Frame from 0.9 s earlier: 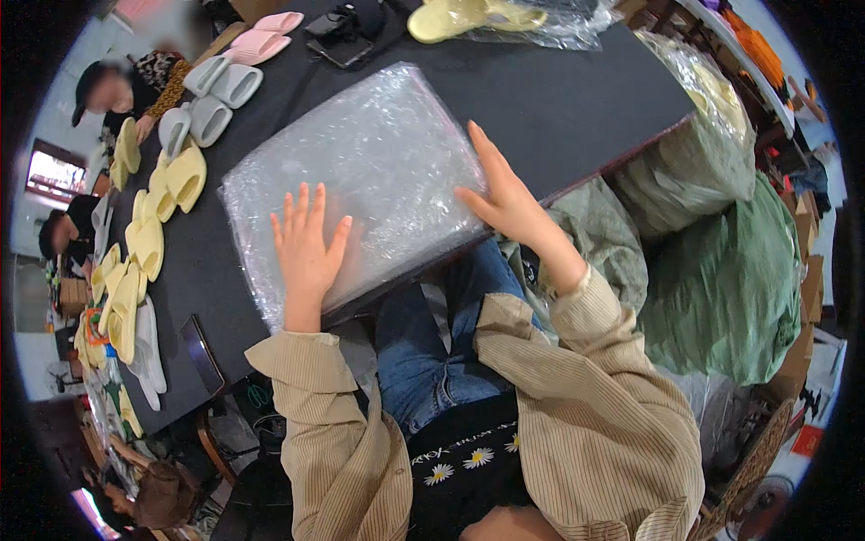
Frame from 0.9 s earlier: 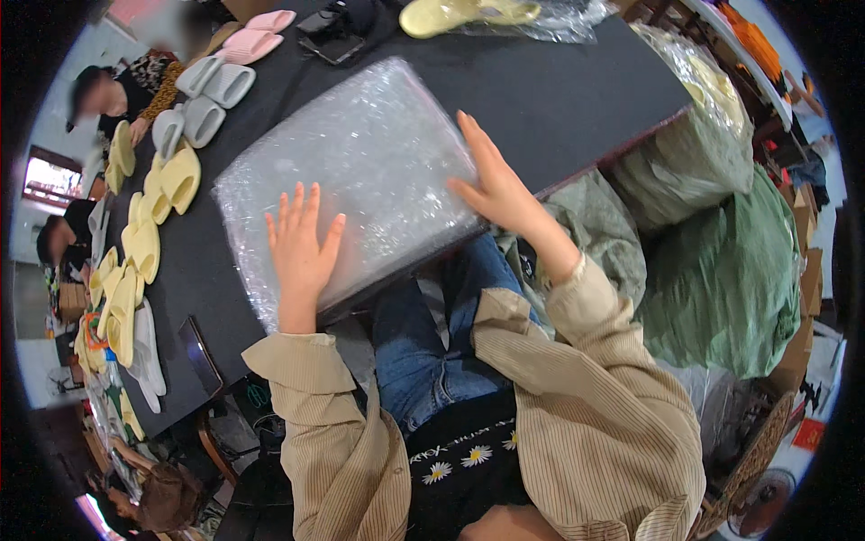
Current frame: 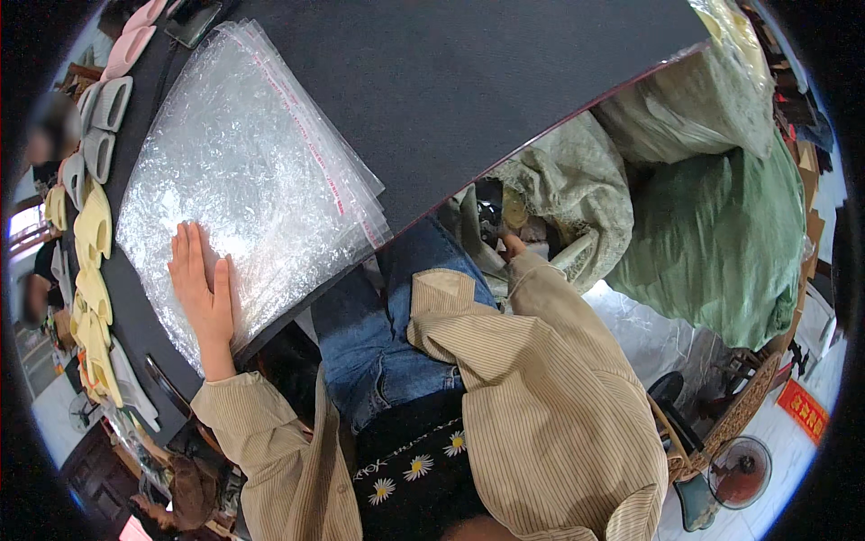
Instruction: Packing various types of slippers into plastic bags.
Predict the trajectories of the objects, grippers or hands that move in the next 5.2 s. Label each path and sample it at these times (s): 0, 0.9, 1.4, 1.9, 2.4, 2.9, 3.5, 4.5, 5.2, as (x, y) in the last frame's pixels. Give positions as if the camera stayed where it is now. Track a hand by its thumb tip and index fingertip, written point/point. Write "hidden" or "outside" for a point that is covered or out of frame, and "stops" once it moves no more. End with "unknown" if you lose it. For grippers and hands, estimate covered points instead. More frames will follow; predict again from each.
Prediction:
pair of black slippers: (489, 210) (488, 226) (537, 266) (146, 216) (183, 237) (189, 224) (198, 246) (146, 278) (130, 288)
clear plastic slipper bag: (489, 212) (490, 228) (546, 260) (158, 149) (205, 232) (209, 216) (232, 222) (212, 219) (206, 206)
left hand: (221, 257)/(194, 223) (217, 270)/(188, 233) (229, 251)/(195, 219) (246, 247)/(213, 215) (248, 245)/(213, 216) (258, 245)/(229, 216) (252, 258)/(225, 228) (195, 306)/(174, 292) (203, 227)/(168, 167)
right hand: (491, 241)/(489, 235) (476, 225)/(483, 225) (631, 313)/(635, 246) (314, 356)/(280, 303) (289, 251)/(212, 225) (311, 199)/(272, 169) (386, 258)/(388, 249) (259, 173)/(231, 113) (251, 174)/(232, 106)

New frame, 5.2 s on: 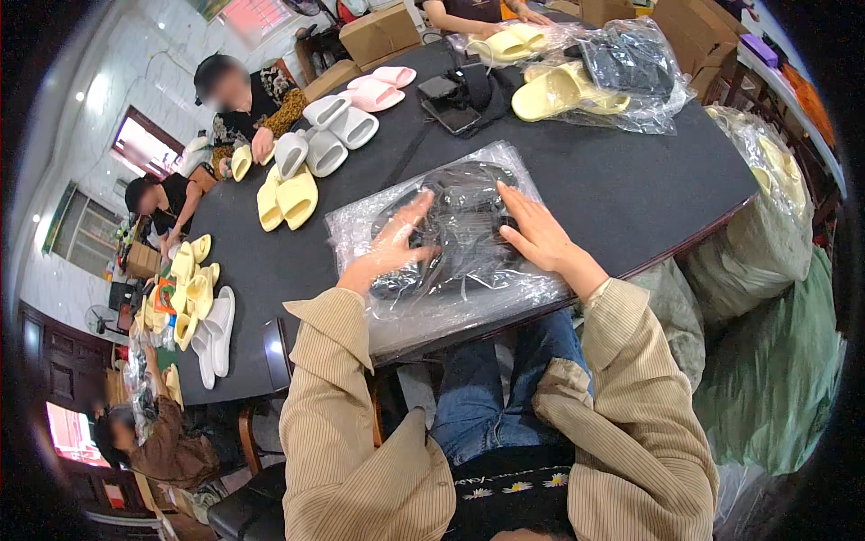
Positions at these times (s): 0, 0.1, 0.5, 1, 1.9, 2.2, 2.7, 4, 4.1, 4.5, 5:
pair of black slippers: (446, 227) (451, 224) (455, 225) (399, 252) (168, 327) stops
left hand: (434, 249)/(430, 196) (422, 230)/(405, 176) (432, 246)/(440, 214) (376, 256)/(383, 234) (267, 261)/(248, 241) (435, 279)/(428, 234) (458, 299)/(429, 255) (459, 299)/(430, 258) (469, 301)/(438, 257) stops
right hand: (502, 229)/(501, 184) (500, 229)/(501, 183) (499, 231)/(502, 185) (486, 241)/(488, 196) (513, 239)/(512, 197) (497, 244)/(494, 200) (497, 248)/(500, 204) (569, 309)/(570, 304) (525, 310)/(525, 304) (480, 336)/(480, 330) (509, 360)/(509, 352)

